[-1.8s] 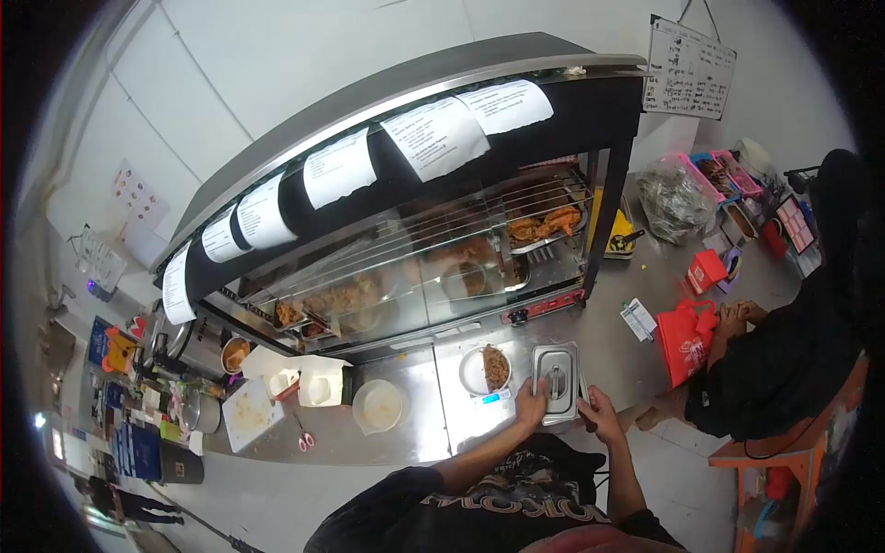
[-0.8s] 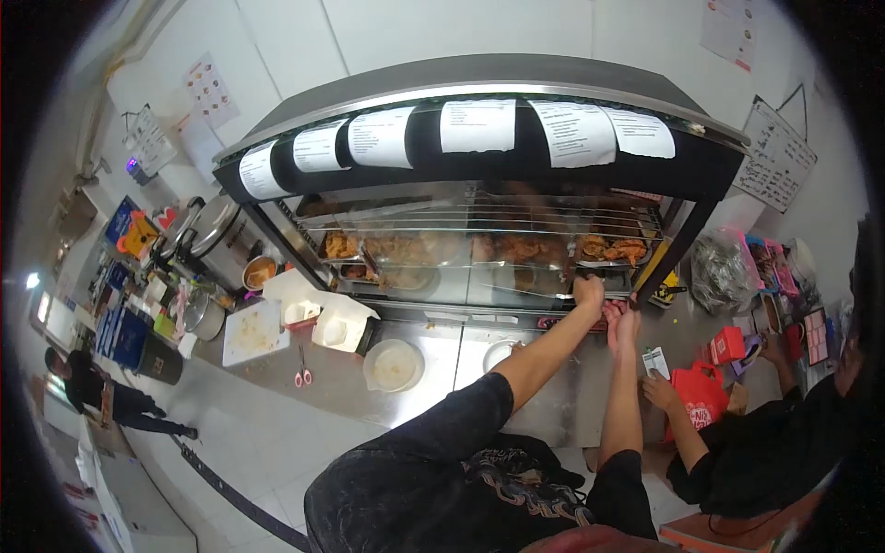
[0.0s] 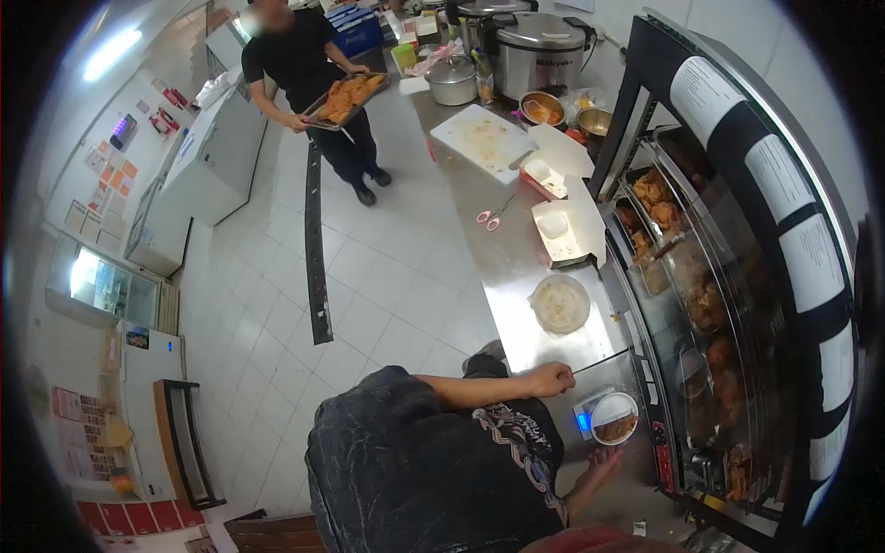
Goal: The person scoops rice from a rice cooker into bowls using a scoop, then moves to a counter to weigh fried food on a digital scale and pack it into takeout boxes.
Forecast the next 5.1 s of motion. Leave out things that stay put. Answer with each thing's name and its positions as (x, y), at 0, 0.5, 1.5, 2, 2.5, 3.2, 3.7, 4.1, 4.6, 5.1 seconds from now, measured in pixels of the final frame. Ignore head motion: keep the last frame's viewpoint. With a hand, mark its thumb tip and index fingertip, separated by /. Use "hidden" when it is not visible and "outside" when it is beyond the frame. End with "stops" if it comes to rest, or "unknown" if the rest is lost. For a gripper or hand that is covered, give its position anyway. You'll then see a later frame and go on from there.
paper bowl of rice and meat: (614, 419) (611, 418) (632, 493) stops
left hand: (573, 384)/(569, 387) (575, 371)/(575, 374) (572, 389)/(573, 391) (566, 379)/(560, 380) (493, 323)/(493, 324) (373, 304)/(372, 310) (374, 243)/(377, 249) (417, 142)/(417, 141) (490, 176)/(491, 178) (511, 241)/(514, 240)
right hand: (622, 452)/(617, 447) (612, 436)/(614, 440) (614, 510)/(615, 506) (613, 467)/(609, 460) (570, 379)/(565, 381) (465, 227)/(467, 233) (616, 137)/(630, 154) (587, 116)/(589, 122) (493, 174)/(495, 166) (564, 231)/(559, 210)

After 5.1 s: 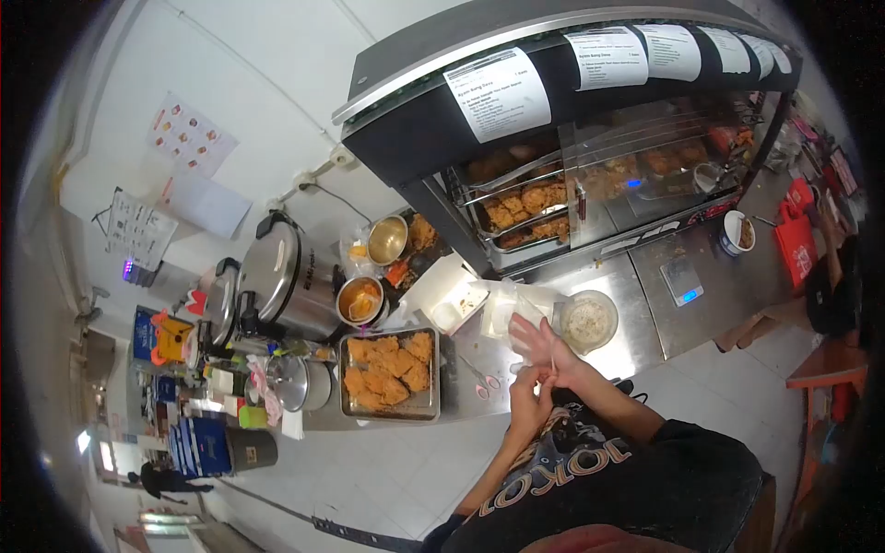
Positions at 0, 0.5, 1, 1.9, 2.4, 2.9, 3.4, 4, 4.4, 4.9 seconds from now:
orange and green takeout box: hidden hidden hidden hidden (189, 391) (196, 383) (181, 385) (185, 435) (214, 462) (267, 509)
left hand: (553, 376)/(551, 373) (588, 381)/(587, 378) (518, 398)/(500, 383) (328, 481)/(328, 480) (225, 437)/(219, 436) (211, 390)/(201, 380) (192, 388)/(185, 387) (194, 442)/(208, 442) (210, 462)/(227, 455) (271, 498)/(295, 501)
right hand: (545, 316)/(513, 317) (565, 292)/(541, 300) (505, 334)/(500, 352) (317, 464)/(327, 461) (230, 447)/(235, 445) (231, 428)/(241, 430) (242, 425)/(251, 423) (202, 427)/(200, 421) (250, 477)/(255, 472) (292, 527)/(297, 520)

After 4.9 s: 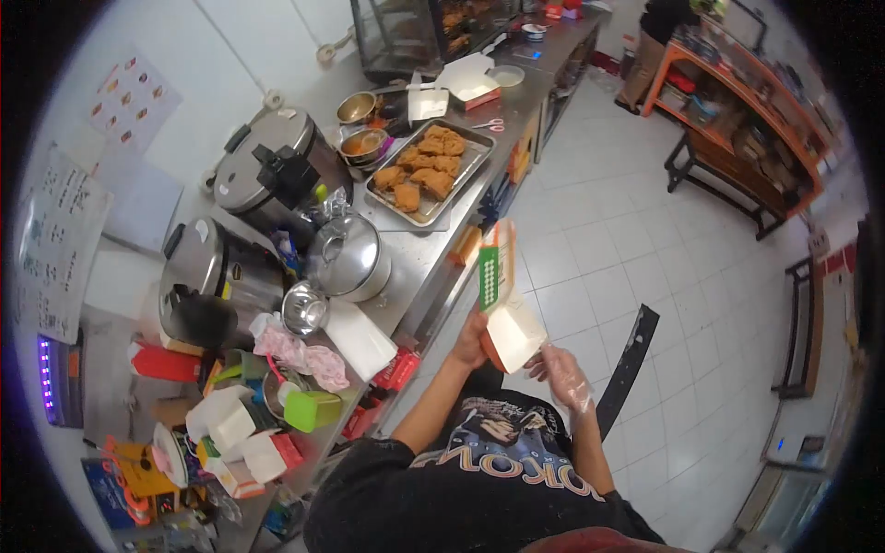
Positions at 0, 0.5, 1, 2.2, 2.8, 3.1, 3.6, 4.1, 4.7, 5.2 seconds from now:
orange and green takeout box: (506, 304) (477, 153) (456, 121) (497, 112) (496, 118) (487, 110) (484, 113) (484, 107) (471, 89) (463, 87)
fried chicken piece: hidden hidden (450, 126) (457, 136) (437, 92) stops
fried chicken piece: hidden hidden (436, 128) (436, 128) (436, 128) (436, 128) (439, 133) (450, 130) (482, 79) (481, 80)
left hand: (482, 316)/(502, 294) (454, 179)/(475, 177) (459, 177)/(446, 169) (520, 162)/(498, 161) (517, 167)/(496, 168) (505, 155)/(486, 158) (506, 158)/(486, 161) (505, 157)/(485, 156) (484, 136)/(470, 138) (472, 130)/(464, 131)
right hand: (545, 348)/(530, 354) (571, 170)/(571, 175) (477, 96)/(475, 104) (465, 146)/(446, 143) (432, 74)/(428, 90) (443, 98)/(437, 97) (440, 134)/(425, 133) (445, 123)/(433, 133) (475, 63)/(471, 76) (481, 83)/(473, 77)

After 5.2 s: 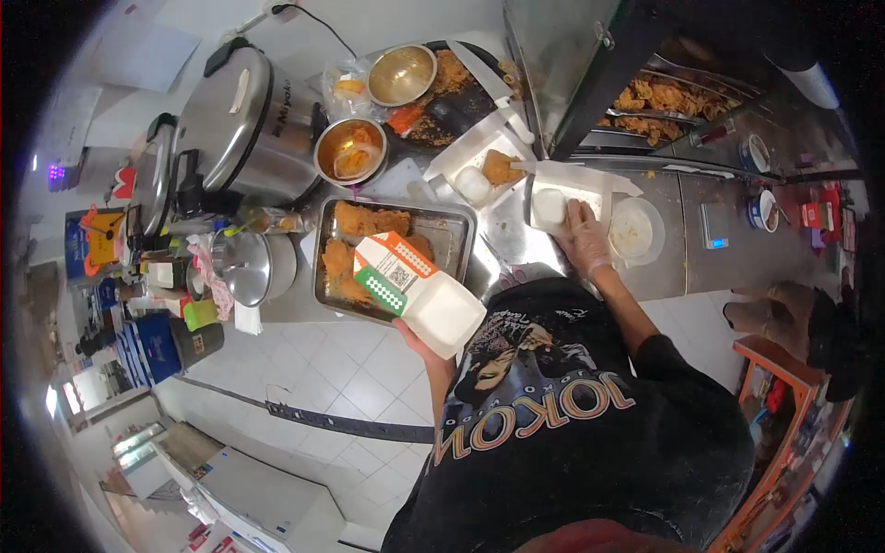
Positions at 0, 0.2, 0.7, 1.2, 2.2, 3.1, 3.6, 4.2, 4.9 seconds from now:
orange and green takeout box: (419, 293) (420, 284) (412, 277) (415, 279) (414, 253) (421, 269) (436, 271) (427, 276) (419, 282)
black stone pestle: (445, 115) (445, 115) (445, 115) (450, 129) (525, 225) (482, 157) (498, 154) (490, 152) (557, 175)
left hand: (393, 321)/(415, 289) (391, 309)/(417, 280) (380, 305)/(405, 276) (380, 310)/(408, 278) (402, 246)/(431, 231) (390, 296)/(416, 271) (401, 296)/(429, 277) (399, 305)/(426, 284) (386, 314)/(419, 283)
right hand: (563, 229)/(572, 205) (574, 212)/(581, 193) (443, 109)/(466, 114) (442, 122)/(457, 131) (537, 208)/(517, 211) (481, 159)/(493, 152) (491, 155)/(491, 142) (488, 167)/(498, 147) (555, 178)/(565, 154)

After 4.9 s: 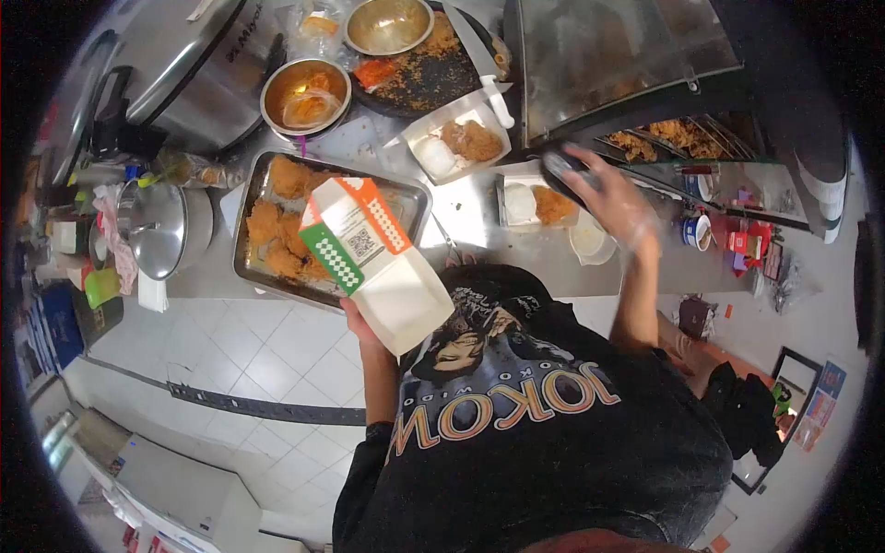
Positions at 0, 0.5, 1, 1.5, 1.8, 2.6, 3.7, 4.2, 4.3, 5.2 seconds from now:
orange and green takeout box: (375, 263) (418, 247) (416, 250) (377, 255) (349, 263) (497, 260) (667, 253) (665, 225) (666, 222) (672, 227)
black stone pestle: (564, 173) (565, 204) (560, 192) (544, 182) (414, 44) hidden hidden hidden hidden hidden
sliding glass door: hidden hidden hidden hidden hidden (709, 188) (676, 146) (638, 125) stops
left hand: (336, 300)/(372, 263) (375, 266)/(403, 247) (372, 282)/(407, 250) (334, 293)/(368, 252) (315, 308)/(353, 245) (449, 266)/(516, 254) (671, 259)/(661, 246) (665, 232)/(658, 225) (666, 228)/(659, 226) (668, 235)/(660, 216)
right hand: (567, 177)/(573, 154) (561, 218)/(569, 210) (551, 193)/(564, 182) (562, 182)/(550, 150) (411, 60)/(421, 39) (702, 254)/(704, 248) (725, 220)/(727, 210) (724, 205)/(721, 198) (706, 199)/(705, 191) (701, 177)/(700, 170)

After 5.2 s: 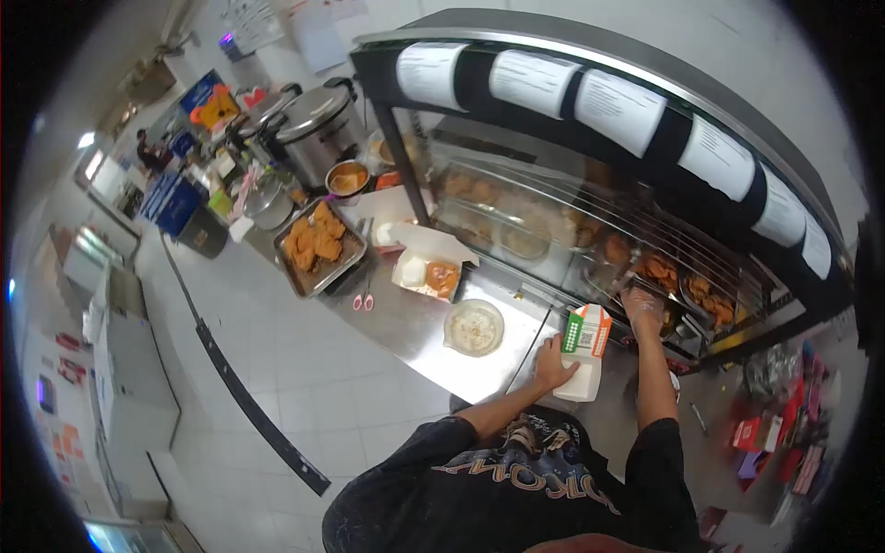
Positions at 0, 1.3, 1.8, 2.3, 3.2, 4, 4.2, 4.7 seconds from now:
orange and green takeout box: (582, 353) (584, 352) (580, 357) (568, 361) (569, 357) (532, 360) (485, 338) (404, 328)
left hand: (576, 362)/(563, 333) (566, 353)/(563, 346) (567, 363)/(553, 351) (553, 376)/(547, 366) (564, 376)/(547, 363) (516, 386)/(515, 364) (470, 370)/(468, 352) (393, 348)/(388, 335)
right hand: (621, 286)/(637, 288) (622, 291)/(638, 293) (636, 293)/(643, 291) (635, 296)/(634, 289) (636, 299)/(635, 298) (594, 398)/(597, 401) (606, 395)/(609, 391) (527, 345)/(533, 347)

